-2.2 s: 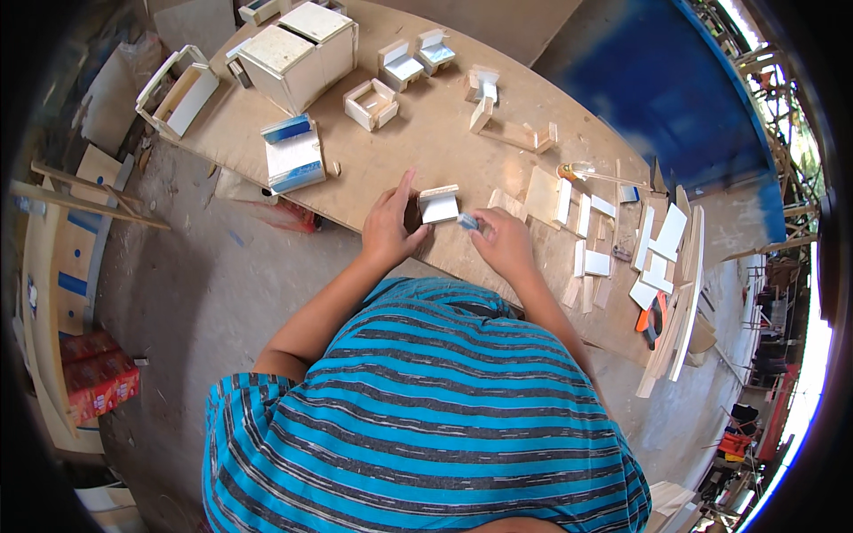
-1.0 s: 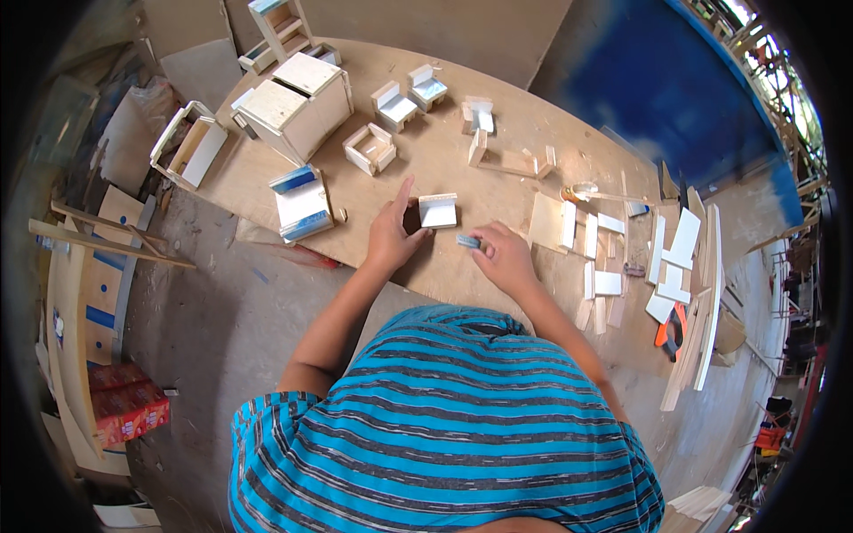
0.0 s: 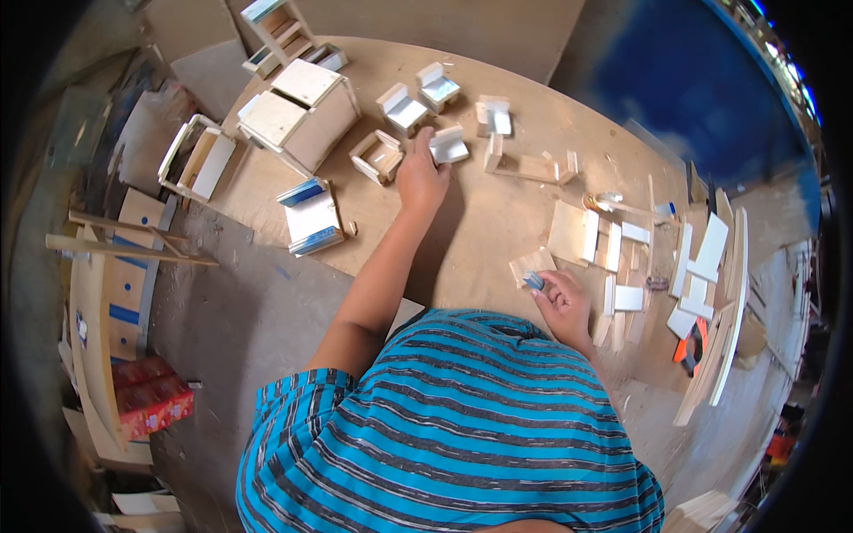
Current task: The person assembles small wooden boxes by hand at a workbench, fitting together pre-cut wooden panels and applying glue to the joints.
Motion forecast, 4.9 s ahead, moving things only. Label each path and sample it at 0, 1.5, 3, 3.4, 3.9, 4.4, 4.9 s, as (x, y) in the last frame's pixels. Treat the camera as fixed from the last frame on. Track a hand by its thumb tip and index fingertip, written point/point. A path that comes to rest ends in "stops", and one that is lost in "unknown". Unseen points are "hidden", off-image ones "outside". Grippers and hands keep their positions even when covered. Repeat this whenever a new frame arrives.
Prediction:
small blue and grey block: (533, 280) (663, 210) stops
stack of plain wooden pieces: (530, 266) (528, 251) (564, 300) (565, 295) (575, 294) (589, 295) (589, 295)
short white wooden block: (601, 330) (601, 330) (555, 302) (586, 313) (599, 317) (599, 303) (571, 312)
left hand: (446, 166)/(428, 131) (502, 262)/(485, 227) (549, 303)/(547, 282) (533, 308)/(545, 264) (544, 304)/(554, 260) (555, 302)/(568, 263) (577, 297)/(578, 279)
right hand: (536, 293)/(541, 275) (594, 270)/(598, 248) (545, 323)/(553, 263) (577, 315)/(584, 286) (594, 333)/(611, 313) (607, 318)/(607, 309) (603, 328)/(607, 319)

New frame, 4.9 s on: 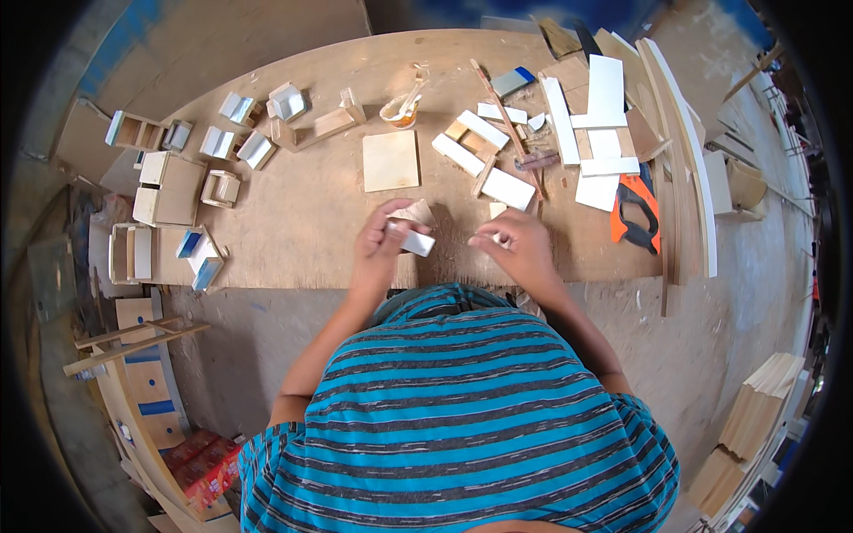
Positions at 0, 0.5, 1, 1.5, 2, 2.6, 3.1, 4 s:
stack of plain wooden pieces: (416, 215) (400, 226) (405, 227) (405, 227) (405, 227) (565, 169) (547, 154) (547, 154)
short white wooden block: (414, 241) (369, 245) (363, 249) (285, 243) (297, 234) (308, 221) (310, 224) (294, 235)
white T-shaped panel assembly: (505, 188) (505, 188) (502, 187) (336, 231) stops
brown rectangular panel: (523, 226) (523, 226) (523, 226) (523, 226) (523, 226) (523, 226) (543, 214) (394, 235)
left hand: (408, 223)/(411, 203) (366, 228)/(366, 208) (358, 256)/(356, 223) (290, 251)/(280, 237) (297, 241)/(289, 225) (308, 229)/(303, 215) (311, 231)/(308, 215) (330, 244)/(313, 230)
right hand: (479, 243)/(483, 231) (419, 242)/(408, 201) (504, 202)/(508, 169) (350, 248)/(342, 218) (407, 246)/(406, 195) (541, 168)/(577, 159) (540, 210)/(559, 216) (413, 251)/(401, 218)

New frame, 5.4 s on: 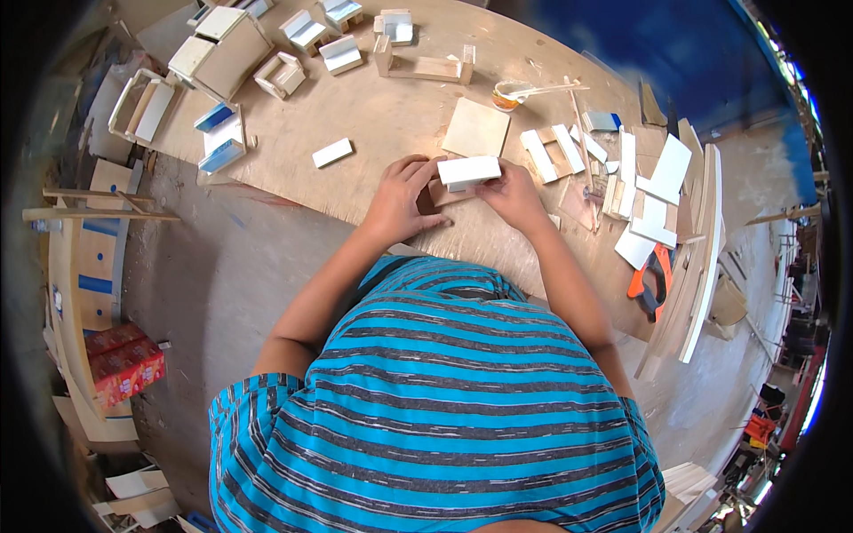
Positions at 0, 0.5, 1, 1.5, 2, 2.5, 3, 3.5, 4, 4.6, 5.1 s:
white T-shaped panel assembly: (468, 173) (463, 178) (453, 175) (449, 177) (449, 179) (435, 158) (468, 178) (426, 172) (462, 184) (455, 194) (452, 195)
brown rectangular panel: (450, 195) (444, 195) (463, 194) (466, 197) (466, 197) (508, 209) (520, 210) (533, 210) (533, 210) hidden hidden
narrow white wooden plank: (553, 223) (553, 223) (553, 223) (553, 223) (553, 223) (553, 223) (553, 223) (555, 237) (521, 204) (486, 182) (495, 190)
left hand: (443, 210)/(441, 156) (441, 203)/(438, 153) (439, 192)/(435, 171) (436, 207)/(432, 169) (438, 198)/(436, 172) (429, 177)/(431, 171) (454, 192)/(457, 196) (410, 159)/(433, 162) (440, 173)/(464, 166) (446, 184)/(457, 176) (443, 184)/(463, 180)
right hand: (472, 189)/(473, 170) (470, 189)/(471, 169) (468, 206)/(476, 174) (454, 202)/(468, 171) (456, 195)/(465, 181) (500, 218)/(499, 192) (465, 195)/(458, 197) (537, 229)/(552, 220) (512, 213)/(512, 194) (479, 201)/(486, 174) (493, 203)/(491, 179)

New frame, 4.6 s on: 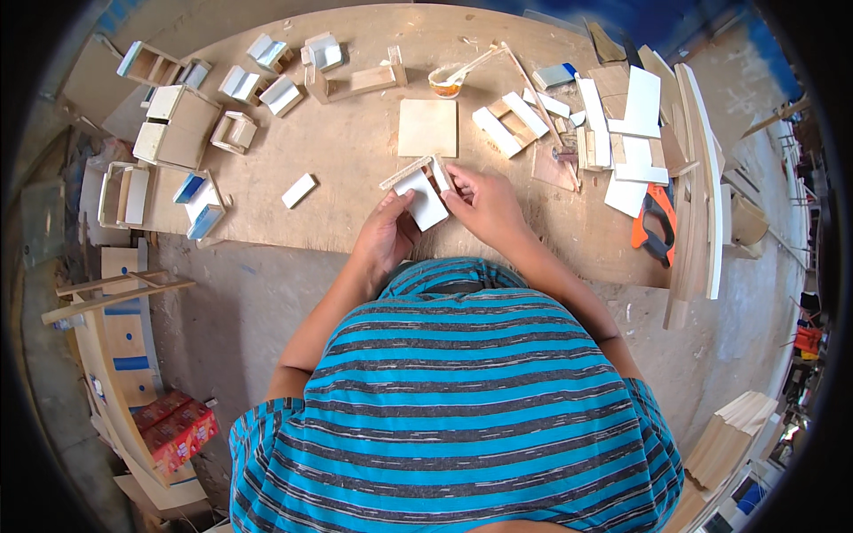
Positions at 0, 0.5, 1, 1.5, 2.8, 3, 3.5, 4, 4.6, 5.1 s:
white T-shaped panel assembly: (418, 197) (416, 199) (403, 177) (406, 174) (420, 181) (419, 183) (418, 189) (416, 186) (415, 183) (404, 195)
narrow white wooden plank: (441, 177) (453, 182) (452, 189) (443, 184) (457, 189) (455, 189) (455, 190) (452, 192) (452, 192) (464, 185)
left hand: (411, 189)/(422, 177) (407, 190)/(428, 179) (392, 178)/(403, 155) (402, 182)/(406, 153) (430, 202)/(418, 156) (428, 203)/(419, 158) (437, 205)/(427, 166) (430, 202)/(424, 168) (426, 198)/(418, 164) (419, 207)/(421, 178)
right hand: (448, 196)/(448, 167) (462, 193)/(455, 170) (455, 196)/(455, 183) (447, 195)/(448, 180) (457, 201)/(456, 175) (453, 202)/(454, 175) (452, 202)/(451, 174) (450, 201)/(450, 177) (448, 200)/(450, 175) (456, 200)/(461, 167)

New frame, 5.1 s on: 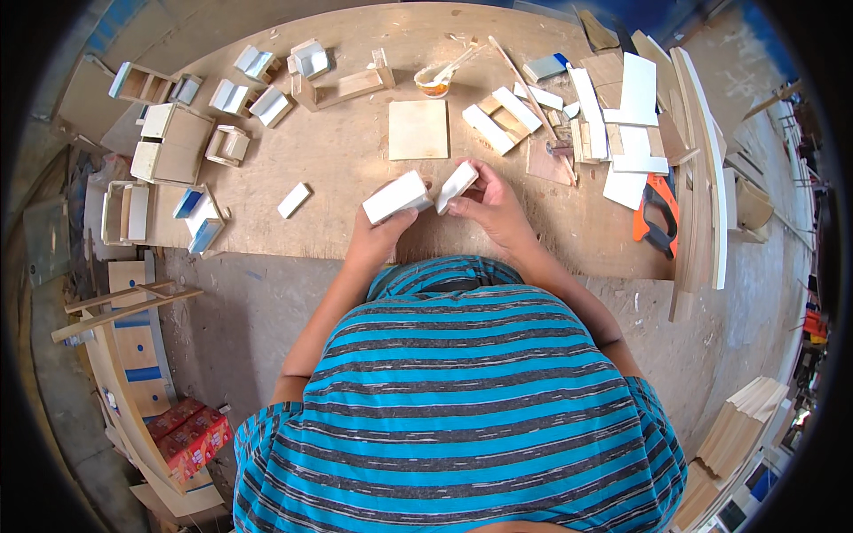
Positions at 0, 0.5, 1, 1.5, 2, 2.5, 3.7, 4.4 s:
white T-shaped panel assembly: (397, 199) (414, 213) (419, 216) (424, 218) (425, 210) stops
narrow white wooden plank: (456, 187) (456, 186) (460, 175) (459, 178) (460, 173) (452, 170) (446, 164) (457, 168)
left hand: (413, 210)/(414, 181) (431, 218)/(429, 194) (437, 226)/(436, 210) (442, 235)/(443, 213) (446, 228)/(446, 210) (446, 217)/(441, 204) (438, 221)/(443, 194) (440, 227)/(450, 206)

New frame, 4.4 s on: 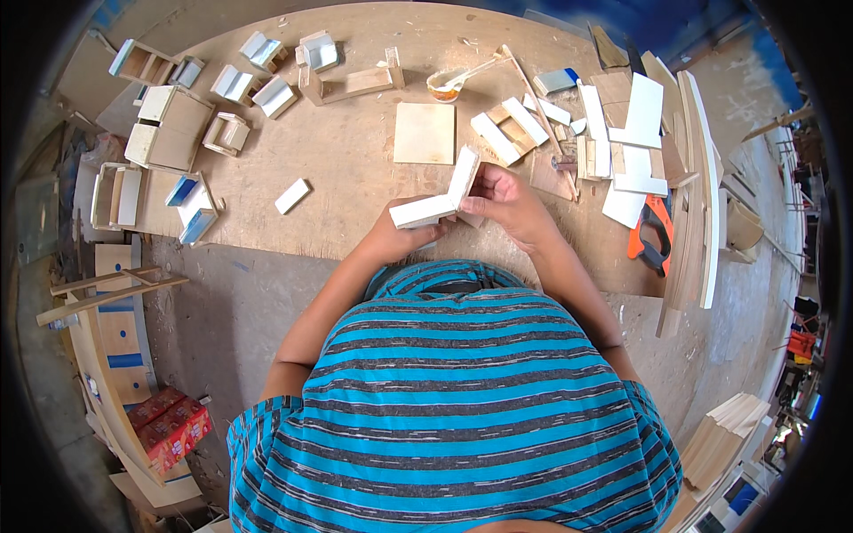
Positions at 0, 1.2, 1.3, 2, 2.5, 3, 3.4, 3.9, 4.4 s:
white T-shaped panel assembly: (422, 215) (419, 216) (412, 218) (402, 220) (383, 202) (364, 210) (361, 213) stops
narrow white wooden plank: (462, 176) (457, 170) (446, 171) (430, 186) (431, 187) (416, 183) (415, 184) (418, 182) (410, 193)
left hand: (440, 233)/(451, 213) (436, 216)/(432, 193) (432, 216)/(427, 201) (414, 215)/(401, 184) (388, 222)/(355, 156) (363, 234)/(339, 174) (354, 240)/(331, 193) (352, 238)/(335, 203) (352, 240)/(332, 202)
right hand: (461, 202)/(454, 177) (456, 192)/(456, 165) (452, 193)/(457, 159) (444, 207)/(441, 167) (435, 209)/(433, 172) (428, 202)/(418, 164) (423, 205)/(415, 168) (427, 204)/(423, 168) (421, 207)/(420, 170)

